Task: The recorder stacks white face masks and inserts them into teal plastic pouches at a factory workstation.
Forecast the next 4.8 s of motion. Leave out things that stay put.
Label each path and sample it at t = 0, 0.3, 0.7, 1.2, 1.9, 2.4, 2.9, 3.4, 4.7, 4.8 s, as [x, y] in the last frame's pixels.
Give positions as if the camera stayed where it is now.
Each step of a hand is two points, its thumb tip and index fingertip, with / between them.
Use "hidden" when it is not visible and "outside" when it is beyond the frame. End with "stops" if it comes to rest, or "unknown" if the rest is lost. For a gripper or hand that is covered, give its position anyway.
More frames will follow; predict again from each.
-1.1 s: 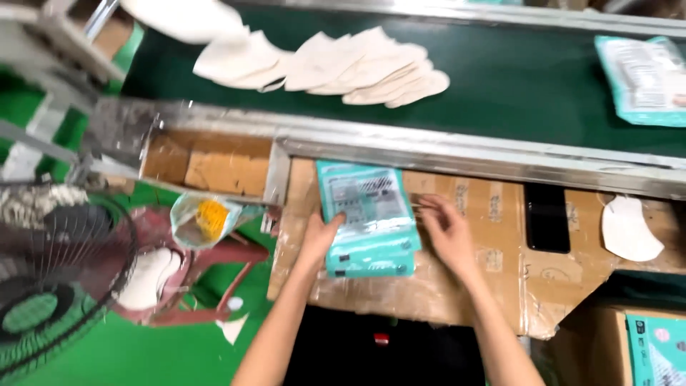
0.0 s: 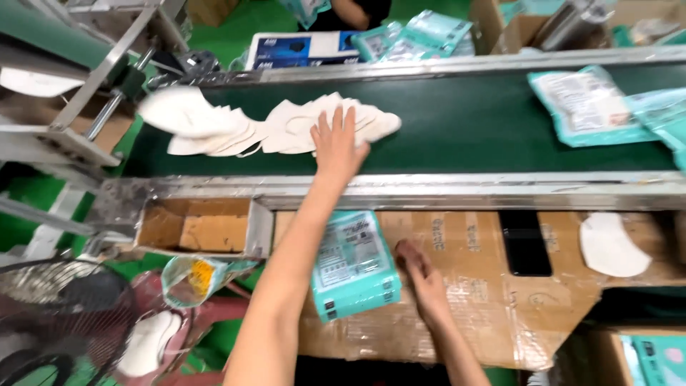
stack of white face masks: [327, 123] [417, 193] [464, 282] [472, 296] [435, 281] [383, 291] [412, 309] [396, 282] [398, 334] [408, 339]
teal plastic pouch: [352, 259] [352, 259] [352, 259] [352, 259] [336, 255] [340, 240] [376, 244] [335, 239] [390, 320] [401, 328]
left hand: [360, 146]/[349, 108] [436, 228]/[444, 209] [454, 321]/[419, 239] [460, 323]/[438, 253] [351, 295]/[358, 279] [368, 283]/[369, 266] [398, 304]/[396, 295] [375, 278]/[364, 264] [361, 304]/[361, 297] [374, 308]/[373, 304]
right hand: [410, 258]/[405, 245] [479, 265]/[502, 224] [463, 301]/[484, 257] [453, 313]/[490, 262] [459, 273]/[458, 254] [394, 275]/[398, 259] [411, 281]/[421, 270] [416, 294]/[412, 278] [444, 300]/[444, 299] [450, 301]/[449, 296]

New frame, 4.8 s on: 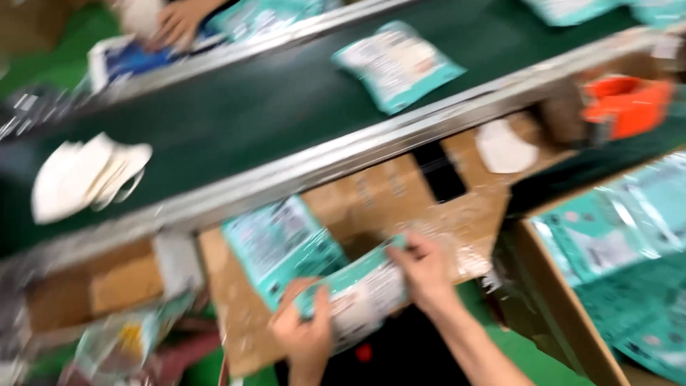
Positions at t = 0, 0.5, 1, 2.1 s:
teal plastic pouch: [356, 295] [363, 290] [372, 106] [347, 60]
left hand: [322, 288]/[319, 285] [342, 287]/[339, 283] [256, 270]/[227, 255] [247, 261]/[230, 248]
right hand: [390, 251]/[388, 248] [370, 274]/[369, 272] [358, 152]/[369, 129] [311, 235]/[317, 203]

